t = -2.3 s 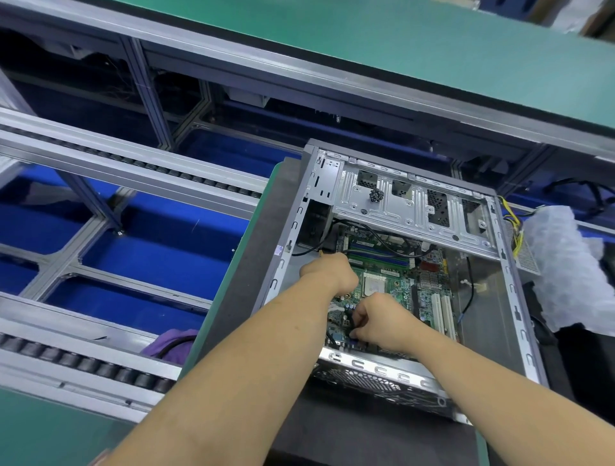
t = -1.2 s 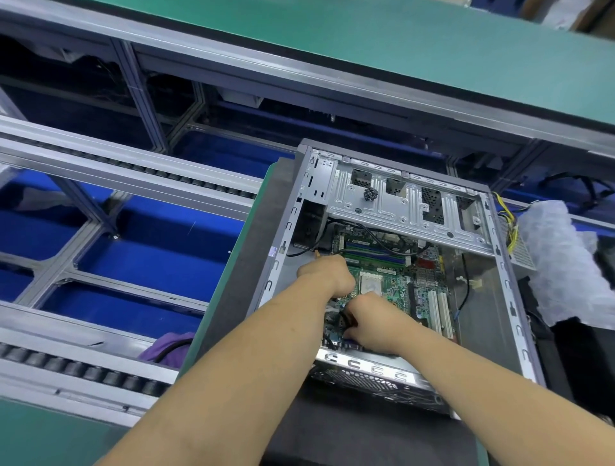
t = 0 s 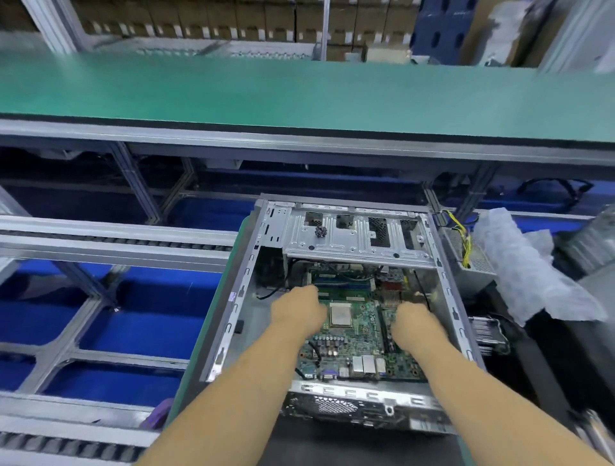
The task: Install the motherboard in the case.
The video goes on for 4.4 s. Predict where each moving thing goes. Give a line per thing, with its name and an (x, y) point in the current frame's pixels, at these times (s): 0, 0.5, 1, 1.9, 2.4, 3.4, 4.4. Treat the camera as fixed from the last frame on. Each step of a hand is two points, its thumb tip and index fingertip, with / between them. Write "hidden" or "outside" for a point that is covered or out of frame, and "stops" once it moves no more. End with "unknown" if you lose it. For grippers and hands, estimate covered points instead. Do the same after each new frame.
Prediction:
green motherboard: (357, 322) (358, 322) (360, 327) (358, 334) (356, 336) stops
left hand: (315, 305)/(311, 308) (307, 314)/(299, 304) (304, 316)/(301, 308) (290, 331)/(295, 332) (292, 332)/(296, 333) (311, 310)/(310, 301) (312, 304)/(309, 307)
right hand: (406, 326)/(405, 332) (408, 325)/(410, 311) (408, 332)/(404, 334) (401, 335)/(402, 334) (402, 338)/(404, 342) (404, 339)/(404, 342) (398, 339)/(408, 332)

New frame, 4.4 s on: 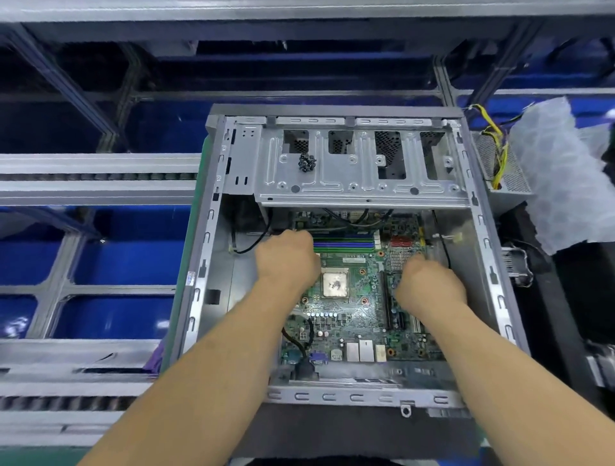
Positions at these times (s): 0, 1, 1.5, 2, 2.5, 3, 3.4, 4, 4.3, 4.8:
green motherboard: (357, 288) (359, 287) (361, 289) (369, 298) stops
left hand: (304, 252)/(300, 256) (330, 334)/(312, 322) (331, 339)/(326, 327) (350, 308)/(331, 308) (318, 246)/(311, 254) (297, 254)/(300, 248) (305, 256)/(305, 238) (303, 258)/(305, 237) (308, 257)/(306, 237) (310, 250)/(304, 237)
right hand: (407, 282)/(419, 273) (325, 341)/(370, 338) (347, 359)/(374, 347) (350, 371)/(381, 357) (384, 259)/(393, 272) (384, 275)/(412, 256) (386, 285)/(419, 260) (390, 288)/(412, 263) (390, 288)/(411, 263) (344, 375)/(380, 367)

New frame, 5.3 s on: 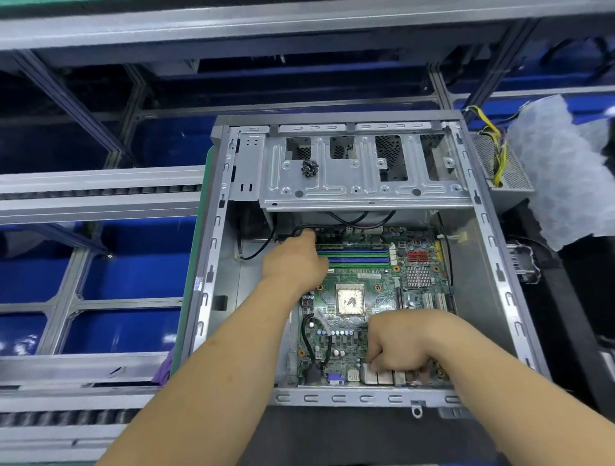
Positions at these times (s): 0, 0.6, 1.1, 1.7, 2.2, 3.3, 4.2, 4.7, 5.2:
black cable with green connector: (449, 252) (449, 252) (449, 252) (449, 252) (446, 241) (393, 258) stops
right hand: (370, 360)/(380, 364) (359, 370)/(383, 365) (368, 355)/(386, 356) (378, 292)/(399, 313) (437, 294)/(438, 275) (436, 254)/(429, 263) (341, 340)/(351, 345) (429, 287)/(427, 296) (434, 295)/(428, 289)

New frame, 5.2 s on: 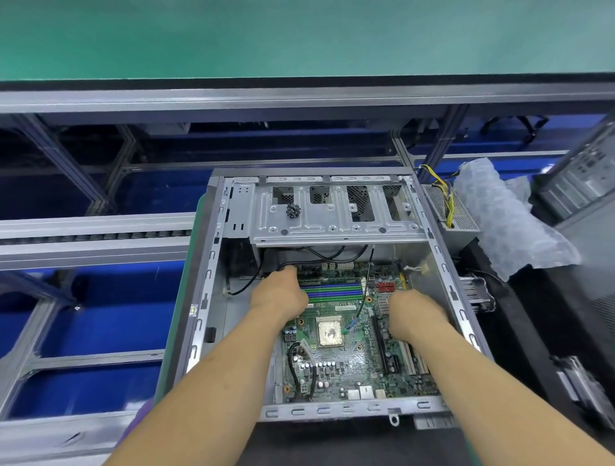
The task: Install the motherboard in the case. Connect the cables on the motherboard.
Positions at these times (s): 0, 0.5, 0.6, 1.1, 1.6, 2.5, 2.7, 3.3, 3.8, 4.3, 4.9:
black cable with yellow connector: (314, 261) (314, 261) (314, 261) (314, 261) (314, 261) (314, 261) (314, 261) (311, 264) (341, 305) (355, 297) (360, 269)
black cable with green connector: (367, 286) (367, 286) (367, 286) (367, 286) (350, 304) (315, 274) (318, 268) (353, 271) hidden hidden hidden
left hand: (293, 291)/(292, 276) (295, 294)/(295, 282) (295, 294)/(295, 281) (292, 294)/(294, 280) (284, 292)/(294, 275) (286, 285)/(296, 275) (296, 284)/(305, 283) (288, 271)/(285, 262) (335, 289)/(352, 296) (357, 289)/(360, 281) (316, 265)/(325, 269)
right hand: (406, 323)/(401, 319) (411, 324)/(402, 315) (410, 323)/(403, 316) (406, 320)/(407, 319) (331, 323)/(331, 319) (311, 272)/(311, 276) (324, 267)/(323, 270) (324, 311)/(339, 324) (329, 273)/(325, 293) (348, 269)/(339, 279) (363, 264)/(366, 253)

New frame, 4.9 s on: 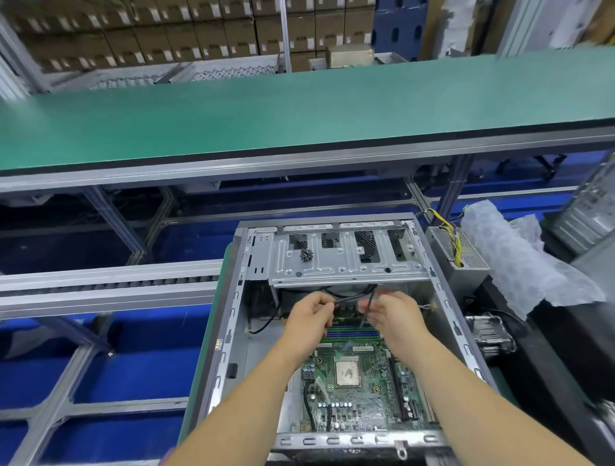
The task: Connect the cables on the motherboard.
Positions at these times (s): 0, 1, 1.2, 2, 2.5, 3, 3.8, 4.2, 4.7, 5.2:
black cable with yellow connector: (369, 307) (407, 335) (410, 329) (400, 307) (362, 335) (351, 328) (352, 331) (350, 315) (355, 341) (376, 343)
black cable with green connector: hidden (341, 299) (345, 300) (344, 309) (343, 315) (343, 315) hidden hidden (348, 313) (355, 323)
left hand: (328, 304)/(337, 308) (324, 321)/(325, 329) (329, 324)/(328, 334) (340, 328)/(334, 333) (304, 317)/(300, 308) (327, 305)/(321, 299) (343, 321)/(334, 332) (335, 325)/(318, 342) (335, 328)/(339, 319) (343, 336)/(353, 329)
right hand: (373, 303)/(376, 293) (408, 323)/(396, 324) (410, 319)/(402, 310) (399, 302)/(397, 302) (370, 321)/(364, 316) (351, 319)/(354, 333) (352, 301)/(376, 294) (355, 300)/(363, 304) (362, 306)/(361, 303) (355, 312)/(356, 298)

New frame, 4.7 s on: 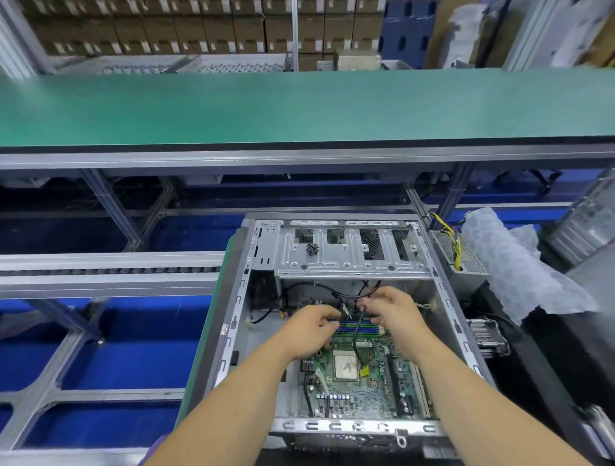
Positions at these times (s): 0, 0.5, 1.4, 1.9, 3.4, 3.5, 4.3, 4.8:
black cable with yellow connector: (356, 336) (375, 339) (379, 336) (384, 335) (373, 340) (360, 334) (322, 306) (323, 305)
black cable with green connector: (351, 307) (357, 318) (359, 330) (363, 329) hidden hidden hidden hidden
black cable with orange connector: (317, 285) (317, 285) (317, 286) (317, 289) (401, 320) (400, 322) (396, 299) (381, 320)
left hand: (336, 322)/(340, 314) (344, 330)/(353, 324) (282, 318)/(277, 320) (274, 321)/(277, 315) (376, 345)/(370, 315) (354, 338)/(362, 308) (307, 317)/(294, 303) (361, 343)/(372, 344)
right hand: (364, 303)/(363, 299) (357, 307)/(358, 294) (362, 305)/(359, 295) (366, 305)/(363, 293) (406, 285)/(389, 317) (401, 289)/(386, 315) (371, 304)/(387, 317) (358, 364)/(360, 365)

